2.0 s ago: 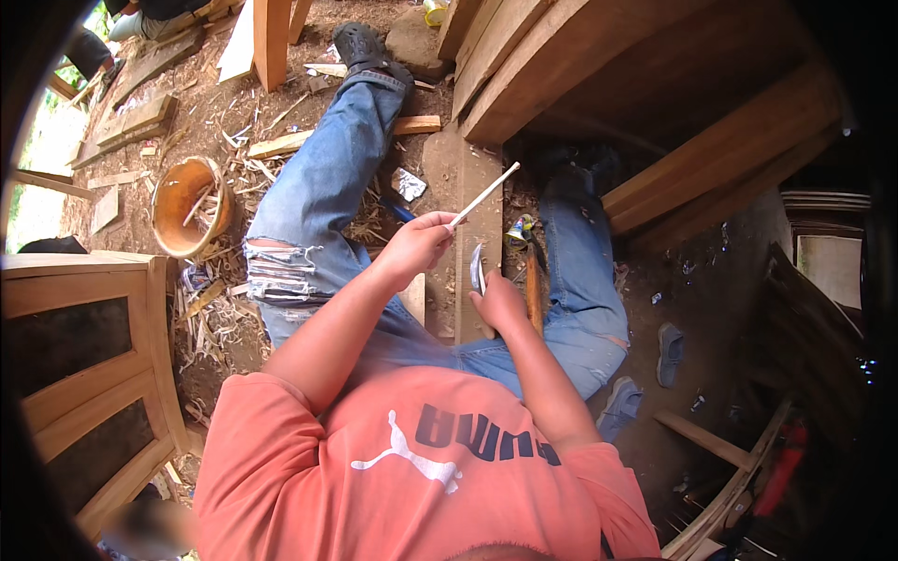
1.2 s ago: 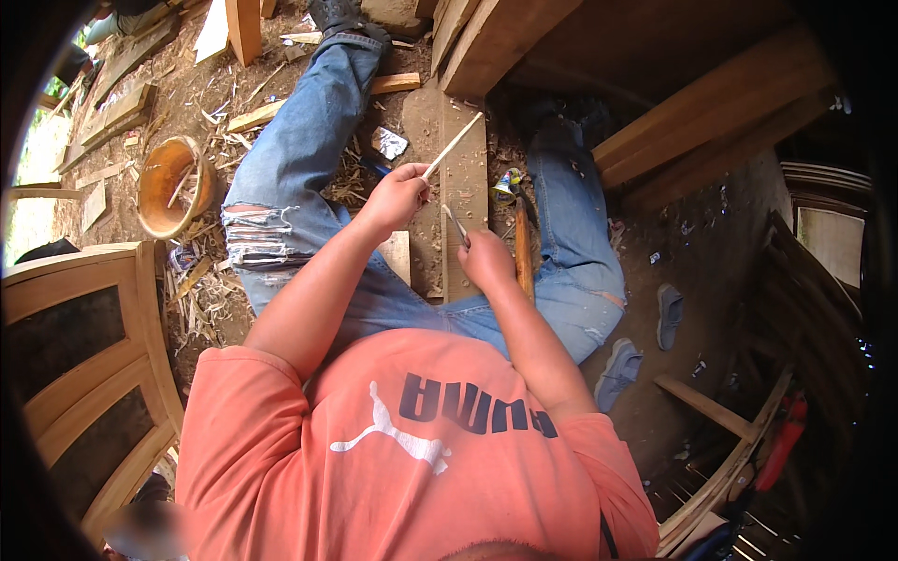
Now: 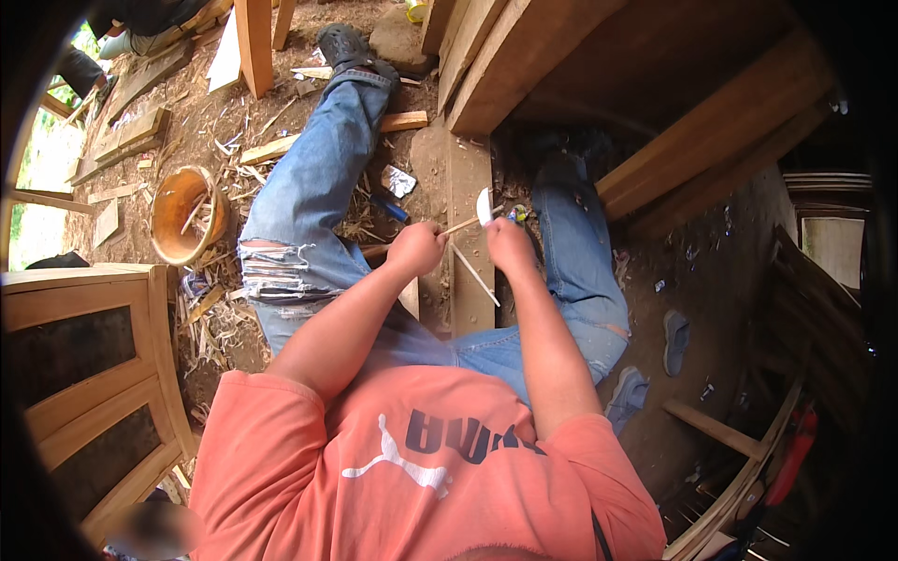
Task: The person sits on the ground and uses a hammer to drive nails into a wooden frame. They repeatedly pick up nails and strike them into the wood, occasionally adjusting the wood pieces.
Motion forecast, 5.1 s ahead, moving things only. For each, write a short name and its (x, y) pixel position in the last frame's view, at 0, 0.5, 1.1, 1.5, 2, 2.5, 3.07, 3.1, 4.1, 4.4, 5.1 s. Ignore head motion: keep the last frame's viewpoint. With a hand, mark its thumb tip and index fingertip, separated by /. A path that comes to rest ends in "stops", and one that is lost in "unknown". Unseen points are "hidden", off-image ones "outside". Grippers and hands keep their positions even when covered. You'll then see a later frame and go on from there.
curved knife with wooden handle: (487, 216) (490, 217) (494, 217) (462, 227) (500, 222) (483, 220) (482, 217) (488, 215) (489, 220) (491, 222) (468, 226)
right hand: (490, 223)/(495, 231) (483, 225)/(491, 237) (480, 227)/(483, 235) (465, 234)/(470, 245) (495, 229)/(499, 242) (491, 226)/(494, 236) (482, 223)/(484, 237) (487, 219)/(490, 234) (488, 225)/(488, 236) (488, 230)/(489, 244) (470, 231)/(473, 245)

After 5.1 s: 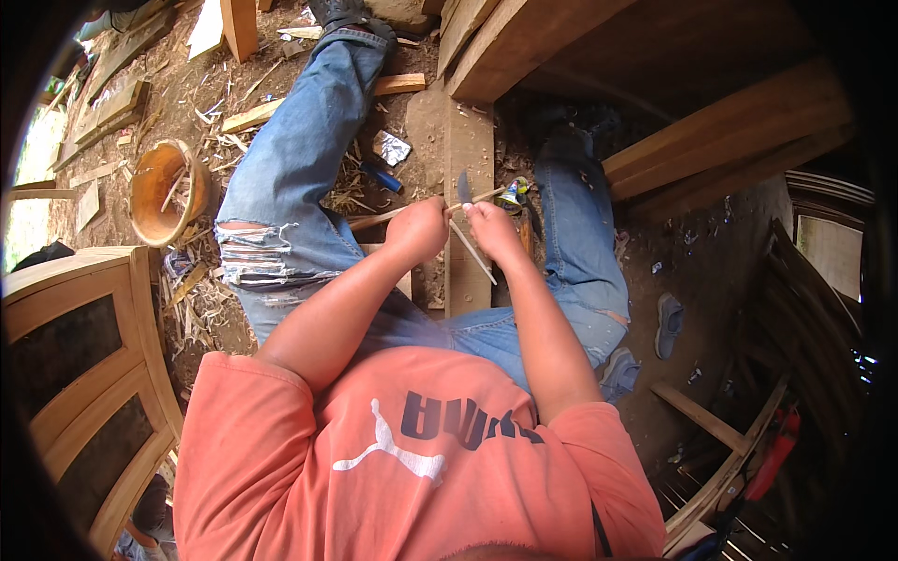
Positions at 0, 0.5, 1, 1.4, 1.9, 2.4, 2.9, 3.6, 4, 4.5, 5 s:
curved knife with wooden handle: (466, 198) (498, 220) (501, 219) (503, 222) (507, 213) (516, 216) (519, 213) (486, 173) (488, 183) (481, 193) (490, 196)
left hand: (449, 212)/(438, 217) (447, 210)/(436, 214) (447, 210)/(437, 213) (447, 210)/(437, 215) (447, 212)/(438, 216) (448, 212)/(439, 214) (447, 211)/(438, 216) (446, 201)/(439, 203) (438, 199)/(433, 199) (435, 204)/(427, 203) (438, 208)/(432, 210)
right hand: (467, 203)/(470, 218) (493, 197)/(488, 216) (507, 197)/(480, 213) (506, 193)/(486, 226) (521, 188)/(500, 235) (532, 187)/(521, 232) (528, 196)/(524, 228) (484, 181)/(483, 194) (485, 185)/(481, 199) (480, 196)/(480, 211) (484, 203)/(485, 221)

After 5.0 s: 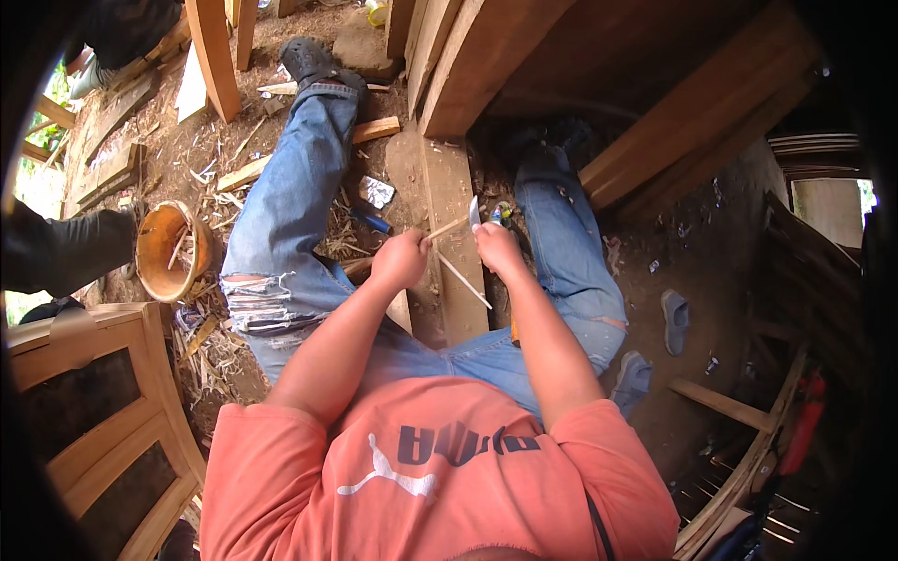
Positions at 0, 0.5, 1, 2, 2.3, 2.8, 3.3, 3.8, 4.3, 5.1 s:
curved knife with wooden handle: (476, 220) (481, 213) (476, 212) (481, 213) (479, 219) (476, 219) (495, 205) (466, 224) (465, 224) (444, 237)
left hand: (426, 239)/(421, 241) (427, 233)/(421, 239) (427, 233)/(420, 240) (429, 233)/(422, 241) (430, 235)/(422, 242) (429, 234)/(423, 240) (423, 228)/(419, 236) (426, 232)/(424, 238) (435, 237)/(430, 241) (431, 259)/(437, 254)
right hand: (471, 228)/(474, 245) (470, 225)/(469, 241) (469, 222)/(471, 238) (478, 221)/(480, 236) (481, 226)/(480, 242) (471, 228)/(474, 244) (492, 214)/(491, 229) (471, 230)/(472, 227) (463, 228)/(475, 236) (453, 237)/(463, 243)

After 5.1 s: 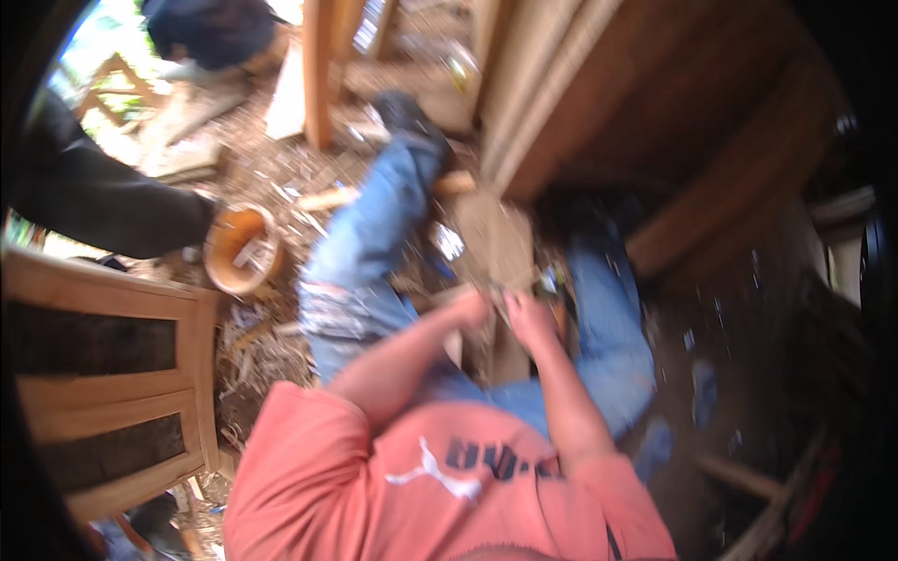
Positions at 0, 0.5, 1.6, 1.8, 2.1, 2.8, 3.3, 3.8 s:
curved knife with wooden handle: (501, 296) (503, 293) (503, 291) (514, 284) (505, 290) (515, 281) (527, 288) (517, 277)
left hand: (486, 316)/(491, 312) (498, 302)/(495, 310) stops
right hand: (509, 297)/(517, 304) (508, 301)/(521, 312) (514, 292)/(528, 302) (518, 289)/(533, 300) (517, 289)/(531, 302) (522, 283)/(539, 294) (531, 295)/(541, 295) (522, 286)/(527, 291)

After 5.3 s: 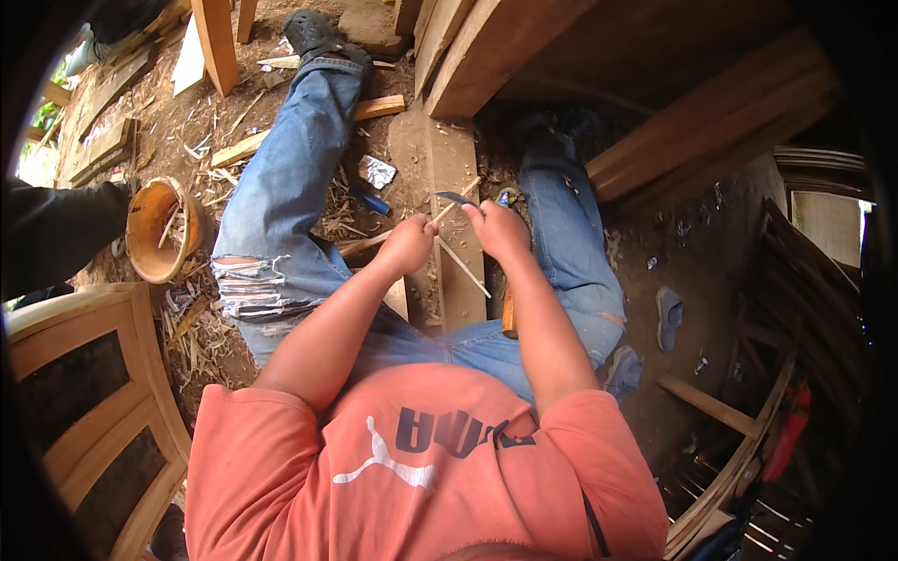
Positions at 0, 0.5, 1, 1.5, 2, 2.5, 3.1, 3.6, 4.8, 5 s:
right hand: (457, 211)/(473, 222) (457, 215)/(473, 228) (477, 218)/(489, 223) (468, 218)/(471, 222) (480, 210)/(489, 218) (479, 212)/(484, 225) (472, 219)/(482, 228) (469, 222)/(480, 231) (471, 211)/(482, 221) (473, 205)/(483, 214)

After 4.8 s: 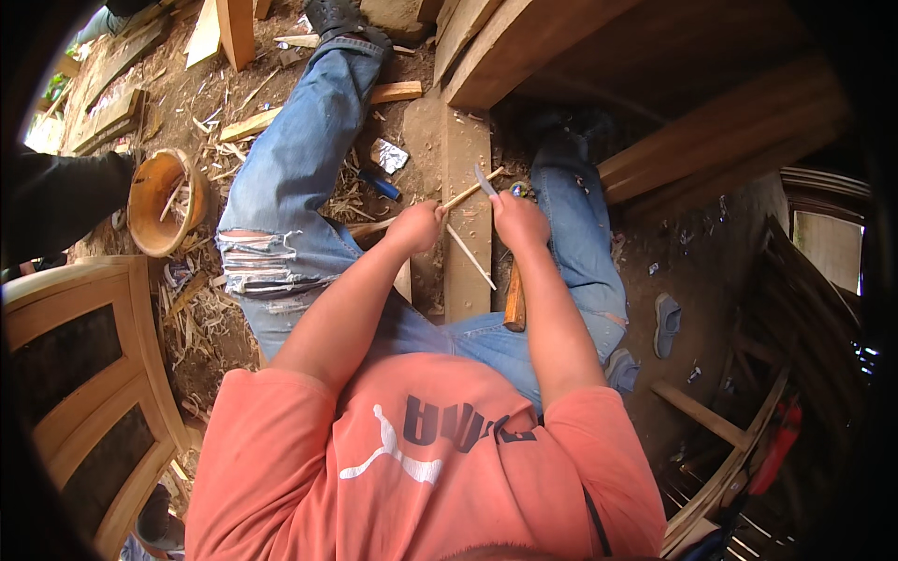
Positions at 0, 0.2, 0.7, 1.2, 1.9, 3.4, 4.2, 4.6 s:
curved knife with wooden handle: (488, 188) (473, 191) (506, 175) (494, 179) (501, 182) (483, 178) (484, 188) (484, 189)
right hand: (482, 202)/(492, 213) (485, 196)/(493, 206) (507, 186)/(515, 197) (495, 191)/(502, 203) (496, 192)/(500, 204) (485, 186)/(489, 199) (485, 199)/(490, 209) (487, 198)/(491, 209)

